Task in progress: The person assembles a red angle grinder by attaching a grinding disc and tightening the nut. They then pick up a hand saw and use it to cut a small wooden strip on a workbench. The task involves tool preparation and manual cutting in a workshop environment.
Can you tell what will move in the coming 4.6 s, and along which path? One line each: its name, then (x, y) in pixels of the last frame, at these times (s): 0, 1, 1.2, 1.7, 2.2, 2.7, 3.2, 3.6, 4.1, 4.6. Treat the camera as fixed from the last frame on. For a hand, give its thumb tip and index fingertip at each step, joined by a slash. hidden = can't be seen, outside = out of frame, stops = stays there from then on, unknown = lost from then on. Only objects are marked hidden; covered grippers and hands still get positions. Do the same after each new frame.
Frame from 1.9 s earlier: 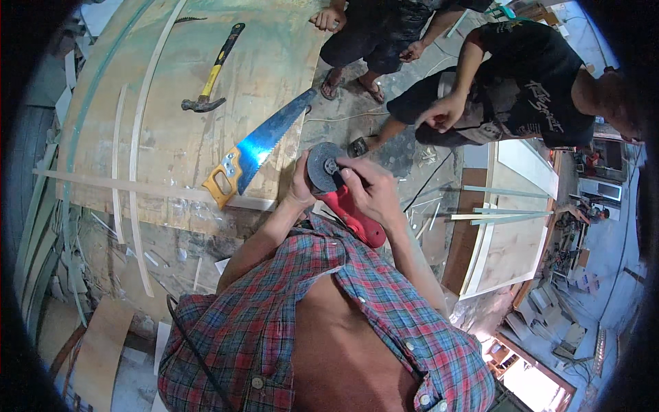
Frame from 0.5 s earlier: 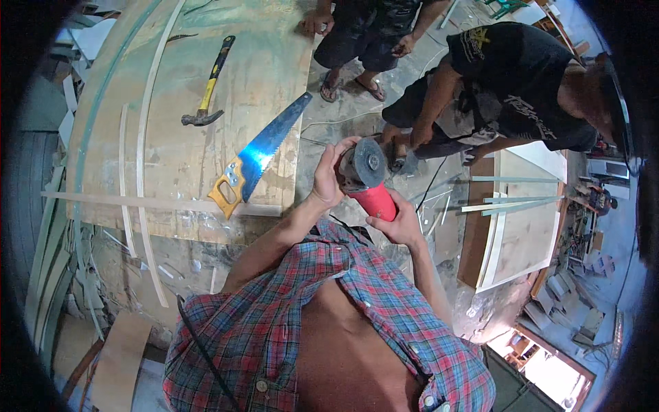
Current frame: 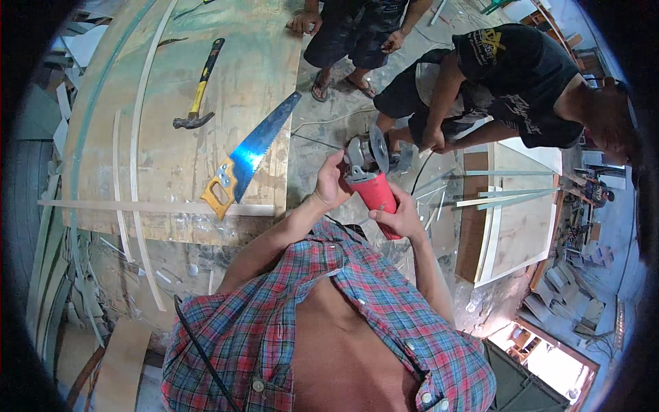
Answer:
red angle grinder with disc: (372, 185) (352, 174) (354, 176) (350, 173) (345, 177) (350, 183) (365, 186) (363, 181) (351, 185) (353, 189)
left hand: (338, 150)/(363, 146) (316, 151)/(351, 142) (322, 155)/(349, 149) (317, 148)/(343, 142) (310, 151)/(338, 145) (317, 156)/(346, 151) (331, 151)/(358, 150) (335, 146)/(372, 150) (320, 150)/(361, 160) (323, 151)/(365, 165)
right hand: (370, 215)/(374, 185) (358, 210)/(362, 179) (359, 211)/(362, 181) (352, 208)/(357, 179) (349, 213)/(354, 182) (351, 217)/(357, 187) (364, 213)/(365, 187) (361, 206)/(361, 185) (359, 207)/(365, 185) (378, 154)/(377, 138)

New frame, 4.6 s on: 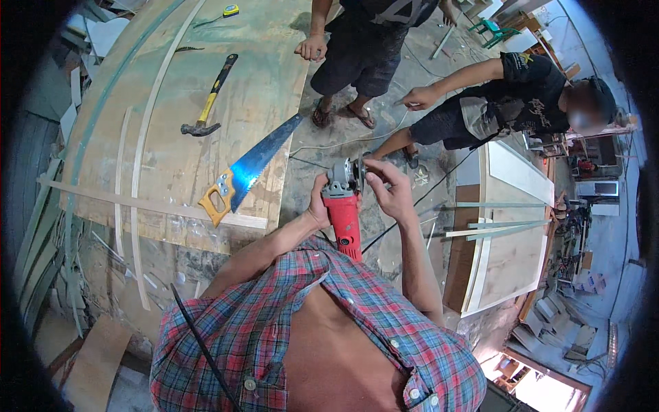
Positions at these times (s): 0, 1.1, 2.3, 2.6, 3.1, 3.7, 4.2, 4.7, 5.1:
left hand: (318, 171)/(356, 187) (321, 170)/(358, 188) (316, 172)/(350, 186) (314, 171)/(350, 184) (315, 170)/(351, 182) (319, 172)/(353, 183) (327, 175)/(354, 186) (337, 188)/(356, 189) (341, 195)/(355, 194)
right hand: (368, 176)/(369, 161) (368, 171)/(371, 171) (357, 193)/(363, 148) (355, 182)/(365, 143) (352, 185)/(361, 153) (351, 192)/(363, 153) (357, 185)/(363, 152) (370, 185)/(368, 165) (377, 186)/(372, 166)

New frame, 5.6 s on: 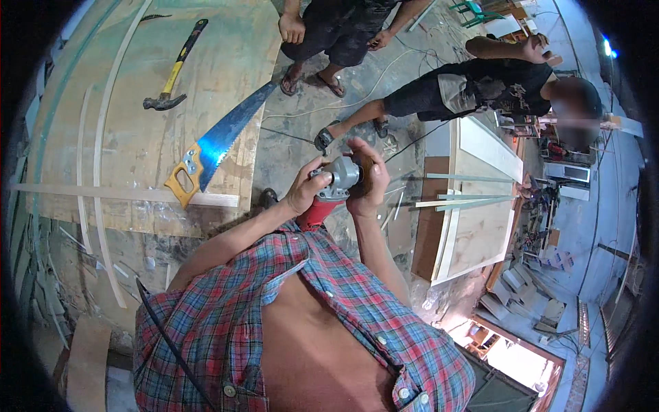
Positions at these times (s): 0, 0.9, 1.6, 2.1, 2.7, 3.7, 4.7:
red angle grinder with disc: (328, 196) (345, 204) (355, 208) (360, 214) (373, 216) (388, 226) (382, 218)
left hand: (327, 178)/(335, 173) (346, 198)/(344, 186) (337, 176)/(342, 174) (324, 181)/(330, 183) (320, 174)/(331, 176) (317, 178)/(326, 175) (321, 181)/(328, 178)
right hand: (380, 170)/(362, 145) (395, 185)/(378, 170) (383, 170)/(368, 158) (372, 171)/(357, 156) (368, 166)/(356, 151) (369, 184)/(361, 159) (369, 175)/(353, 157)

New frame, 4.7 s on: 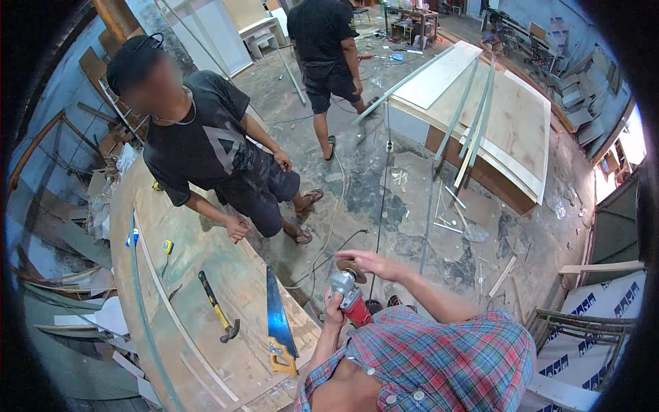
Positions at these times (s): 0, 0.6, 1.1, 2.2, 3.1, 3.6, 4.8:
red angle grinder with disc: (351, 298) (349, 298) (342, 288) (277, 219) (265, 135) hidden hidden
hand saw with yellow handle: (278, 323) (278, 323) (278, 323) (278, 323) (278, 323) (284, 325) (415, 355)
thin wooden strip: (233, 397) (233, 397) (233, 397) (233, 397) (233, 397) outside (295, 404)
left hand: (337, 295)/(347, 282) (340, 295)/(352, 285) (322, 276)/(337, 268) (243, 223)/(262, 207) (240, 401)/(238, 398) (295, 377)/(281, 369) (326, 339)/(319, 333)
right hand: (352, 261)/(339, 259) (348, 262)/(337, 266) (366, 239)/(353, 233) (438, 306)/(438, 306) (342, 293)/(337, 287) (293, 369)/(279, 353) (436, 380)/(436, 369)

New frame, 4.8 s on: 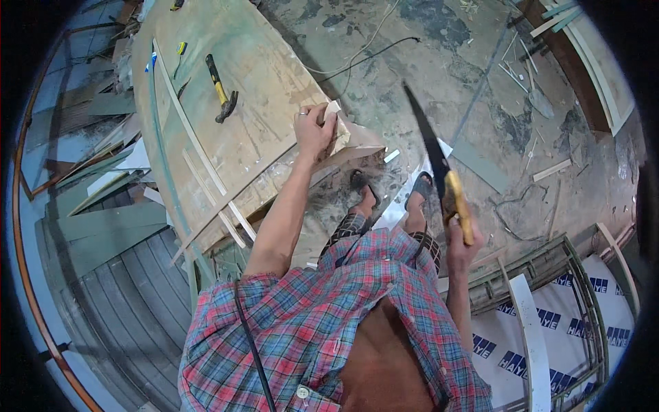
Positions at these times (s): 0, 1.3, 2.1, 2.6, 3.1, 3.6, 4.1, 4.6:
hand saw with yellow handle: (440, 167) (303, 131) (319, 121) (310, 118) (309, 121) (293, 109) (275, 96) (263, 87)
thin wooden strip: (250, 180) (235, 172) (244, 150) (242, 155) (246, 156) (237, 154) (234, 154) (231, 161)
left hand: (331, 116)/(325, 107) (341, 111)/(339, 111) (337, 116)/(330, 117) (341, 116)/(334, 117) stops
right hand: (455, 218)/(460, 201) (357, 185)/(366, 157) (356, 201)/(365, 168) (351, 185)/(366, 159) (347, 195)/(358, 167) (341, 186)/(350, 151) (329, 158)/(341, 130) (320, 133)/(330, 111)

